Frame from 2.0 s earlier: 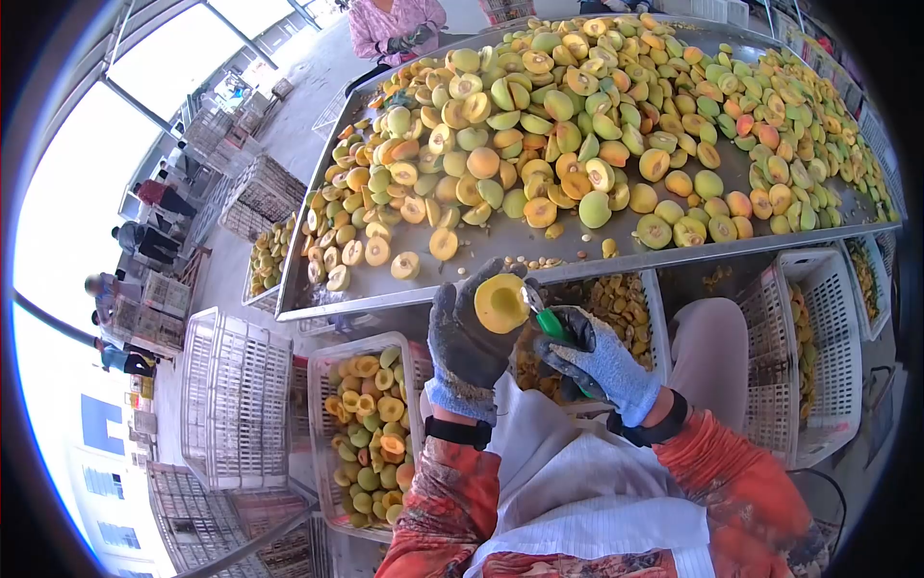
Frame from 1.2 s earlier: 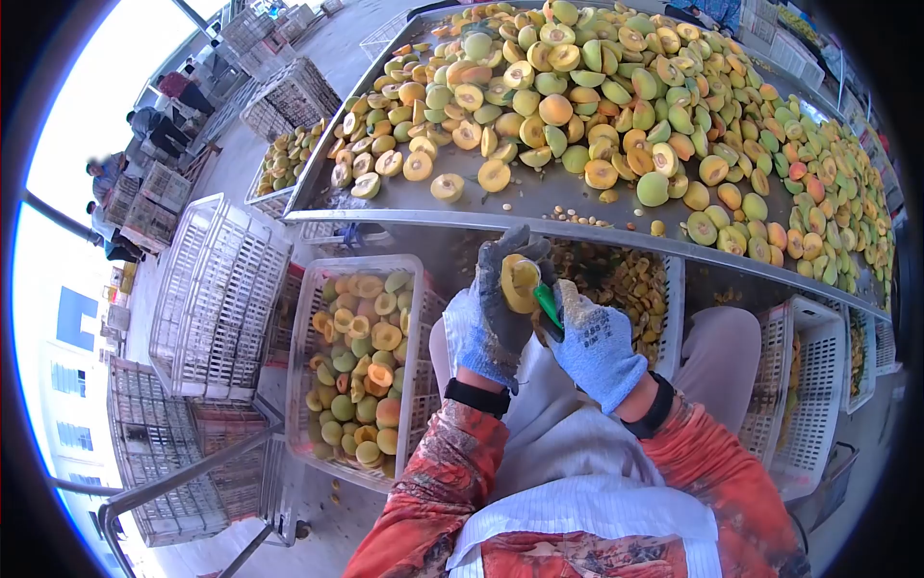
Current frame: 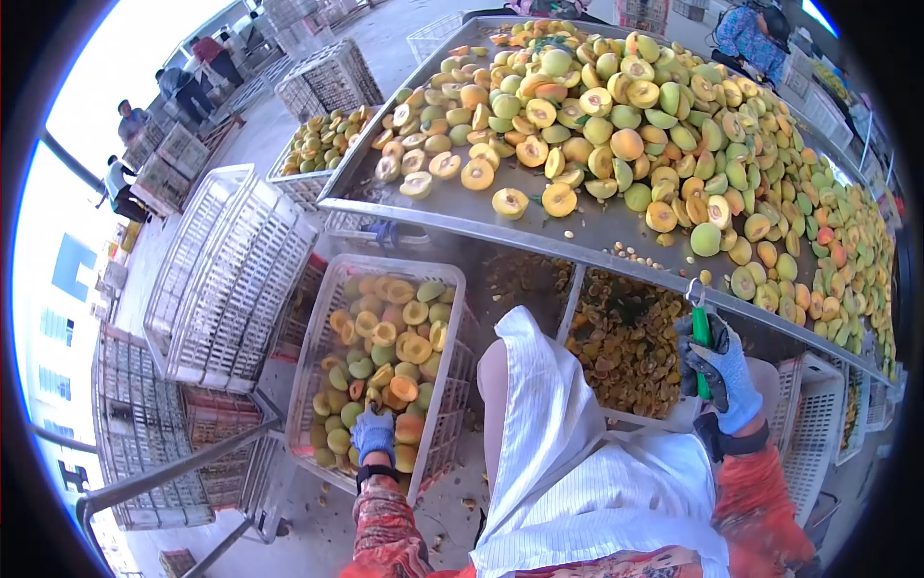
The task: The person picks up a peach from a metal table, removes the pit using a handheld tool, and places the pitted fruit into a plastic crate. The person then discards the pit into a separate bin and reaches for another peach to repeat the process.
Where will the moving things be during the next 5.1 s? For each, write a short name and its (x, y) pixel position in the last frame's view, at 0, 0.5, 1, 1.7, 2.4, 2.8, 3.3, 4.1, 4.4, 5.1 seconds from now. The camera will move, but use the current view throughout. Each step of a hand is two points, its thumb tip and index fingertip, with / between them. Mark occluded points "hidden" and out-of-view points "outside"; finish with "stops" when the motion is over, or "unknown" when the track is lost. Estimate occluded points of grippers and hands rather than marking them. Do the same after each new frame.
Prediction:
green-handled pitting tool: (700, 327) (701, 349) (663, 328) (657, 354) (675, 371) (698, 370) (734, 332) (660, 346) (636, 361) (675, 334)
yellow peach half: (510, 204) (526, 196) (612, 295) (639, 331) (667, 328) (683, 332) (690, 281) (653, 324) (624, 321) hidden
left hand: (387, 404)/(375, 397) (534, 204)/(519, 186) (614, 275)/(621, 258) (633, 310)/(632, 291) (671, 292)/(672, 287) (689, 302)/(691, 296) (717, 287)/(700, 256) (646, 290)/(661, 285) (598, 290)/(610, 277) (516, 222)/(503, 213)
right hand: (689, 346)/(685, 323) (692, 366)/(698, 342) (662, 353)/(675, 324) (652, 375)/(647, 361) (669, 404)/(656, 378) (697, 398)/(675, 380) (725, 349)/(716, 338) (658, 370)/(675, 339) (624, 383)/(630, 354) (666, 352)/(674, 323)

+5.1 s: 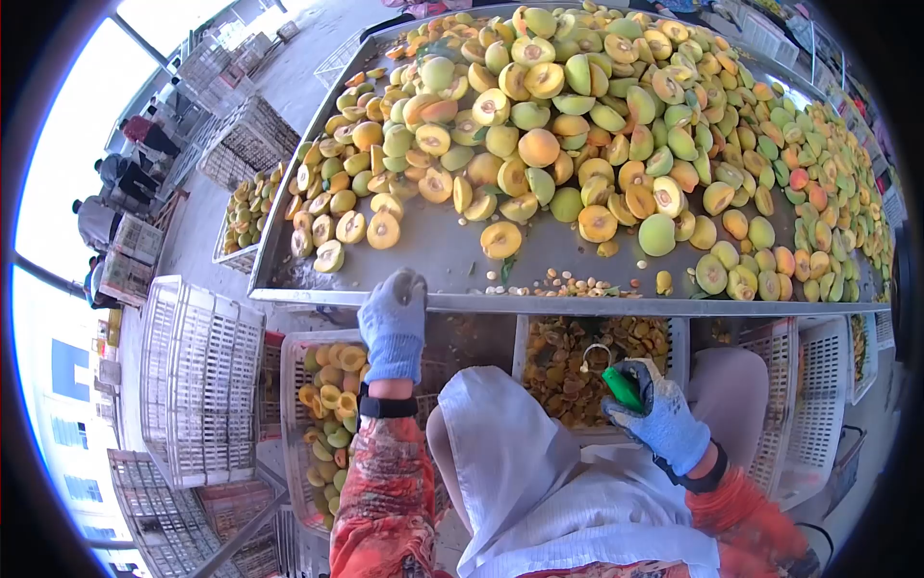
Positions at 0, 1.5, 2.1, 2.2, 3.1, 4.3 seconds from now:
green-handled pitting tool: (621, 386) (586, 468) (662, 381) (655, 375) (619, 377) (528, 449)
yellow peach half: (501, 240) (568, 410) (348, 428) hidden hidden hidden
yellow peach half: hidden (474, 206) (474, 206) (474, 206) (481, 318) (490, 416)
left hand: (420, 291)/(407, 281) (549, 390)/(555, 371) (360, 431)/(338, 412) (366, 370)/(351, 354) (467, 298)/(474, 279) (484, 412)/(476, 386)
right hand: (611, 410)/(619, 371) (589, 470)/(577, 484) (669, 360)/(637, 392) (662, 356)/(636, 388) (617, 402)/(618, 373) (526, 478)/(524, 455)

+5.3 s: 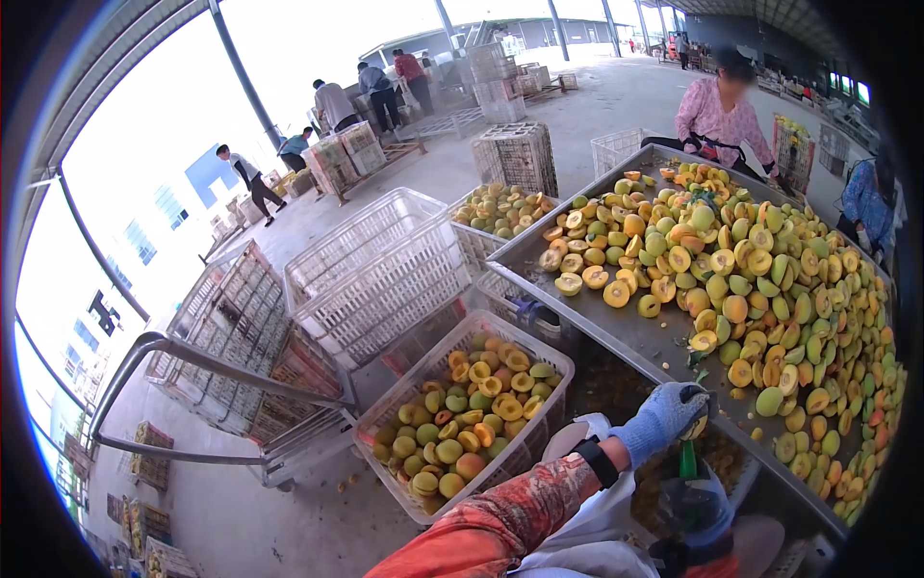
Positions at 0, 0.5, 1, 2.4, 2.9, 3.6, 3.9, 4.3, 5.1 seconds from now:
green-handled pitting tool: (689, 460) (718, 500) (728, 465) (699, 459) (725, 475) (691, 460) (675, 467) (669, 469) (684, 477)
yellow peach half: (696, 423) (693, 430) (671, 441) (471, 381) hidden hidden hidden hidden hidden
yellow peach half: (703, 344) (703, 344) (703, 344) (703, 344) (718, 364) (682, 443) (683, 441) (667, 442) (676, 456)
left hand: (706, 401)/(705, 399) (700, 417)/(706, 401) (688, 440)/(695, 428) (471, 386)/(469, 378) (722, 369)/(715, 351) (691, 423)/(700, 419) (683, 422)/(693, 409) (670, 410)/(682, 416) (684, 421)/(689, 428)
right hand: (681, 484)/(675, 463) (716, 490)/(714, 481) (723, 479)/(717, 464) (690, 474)/(699, 453) (714, 484)/(730, 466) (679, 477)/(696, 467) (675, 473)/(657, 484) (656, 483)/(664, 470) (674, 487)/(673, 479)

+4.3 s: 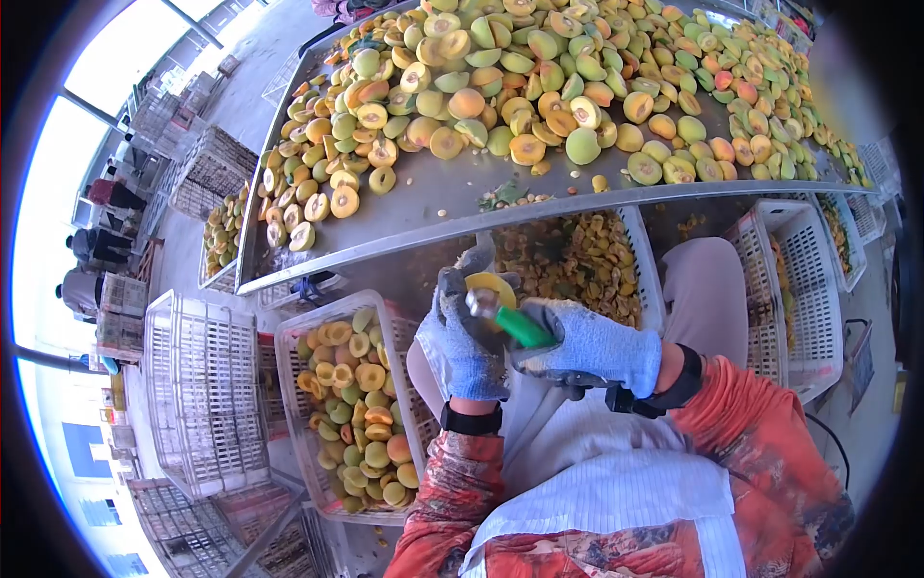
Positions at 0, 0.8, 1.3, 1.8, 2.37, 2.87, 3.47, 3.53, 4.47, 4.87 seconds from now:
green-handled pitting tool: (518, 327) (544, 320) (550, 316) (596, 266) (527, 282) (519, 274) (611, 256) (621, 255) (571, 292) (448, 299)
yellow peach half: (491, 298) (512, 306) (521, 287) (536, 252) (487, 262) hidden hidden hidden hidden hidden
orange-yellow peach half: (527, 149) (527, 149) (527, 149) (527, 149) (527, 149) (527, 149) (527, 149) (527, 149) (402, 284) (405, 291)
left hand: (454, 271)/(481, 256) (474, 272)/(497, 264) (506, 267)/(496, 255) (511, 214)/(538, 224) (458, 238)/(485, 216) (334, 359)/(330, 348) (483, 167)/(465, 159) (516, 153)/(494, 139) (366, 276)/(397, 248) (411, 276)/(395, 243)
right hand: (517, 356)/(516, 330) (540, 345)/(536, 329) (541, 341)/(548, 313) (613, 288)/(580, 294) (535, 306)/(534, 257) (517, 312)/(515, 265) (608, 274)/(614, 241) (618, 276)/(623, 243) (575, 320)/(568, 277) (460, 330)/(453, 280)

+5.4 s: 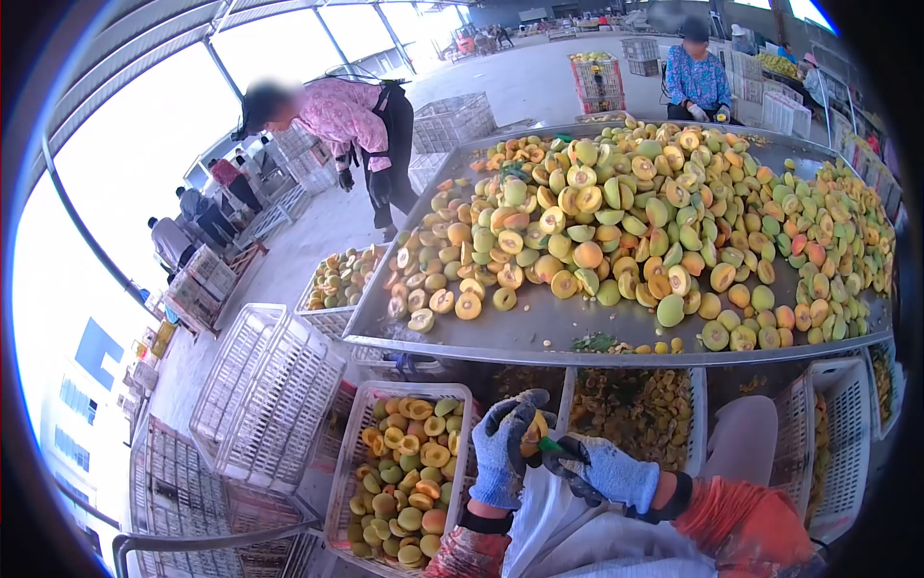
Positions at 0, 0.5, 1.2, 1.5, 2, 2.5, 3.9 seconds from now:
green-handled pitting tool: (554, 448) (582, 427) (593, 441) (584, 430) (590, 429) (646, 403) (621, 416)
orange-yellow peach half: (533, 431) (567, 408) (574, 420) (575, 393) (579, 400) (633, 373) (575, 402)
left hand: (527, 407)/(534, 397) (556, 383)/(557, 371) (583, 386)/(578, 386) (563, 367)/(564, 370) (590, 370)/(593, 373) (633, 357)/(634, 355) (563, 379)/(583, 374)
right hand: (553, 458)/(552, 451) (583, 454)/(591, 421) (585, 475)/(583, 455) (572, 460)/(570, 423) (585, 456)/(569, 426) (650, 427)/(637, 409) (624, 426)/(634, 411)

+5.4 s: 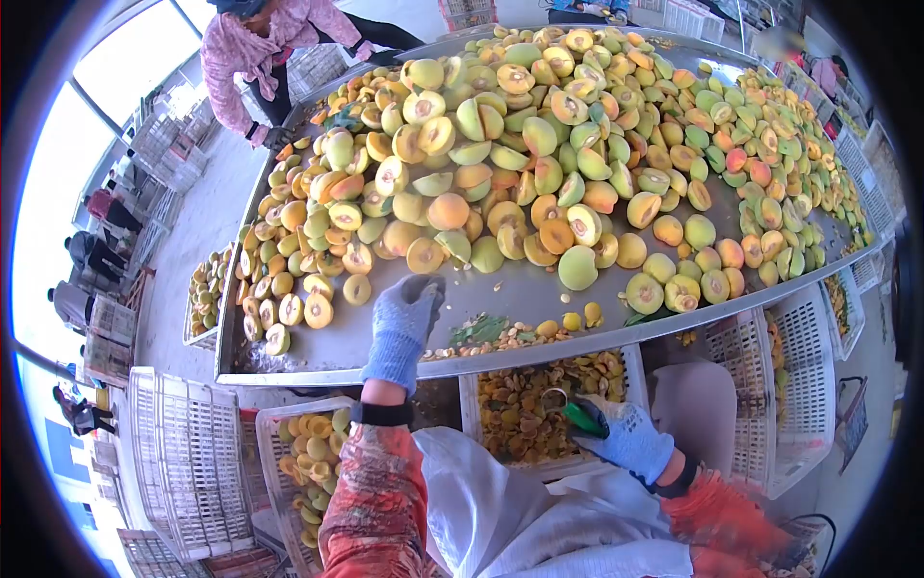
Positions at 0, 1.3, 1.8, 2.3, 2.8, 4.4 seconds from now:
green-handled pitting tool: (582, 418) (481, 506) (472, 495) (462, 535) (462, 535) (477, 481)
yellow peach half: hidden (448, 486) (432, 462) (426, 482) (456, 465) (438, 484)
left hand: (432, 288)/(435, 279) (415, 472)/(427, 442) (417, 452)/(415, 428) (417, 473)/(410, 450) (455, 449)/(451, 432) (424, 471)/(438, 438)
right hand: (575, 438)/(580, 407) (475, 529)/(487, 501) (479, 514)/(468, 478) (465, 563)/(446, 528) (463, 569)/(449, 521) (491, 499)/(491, 468)

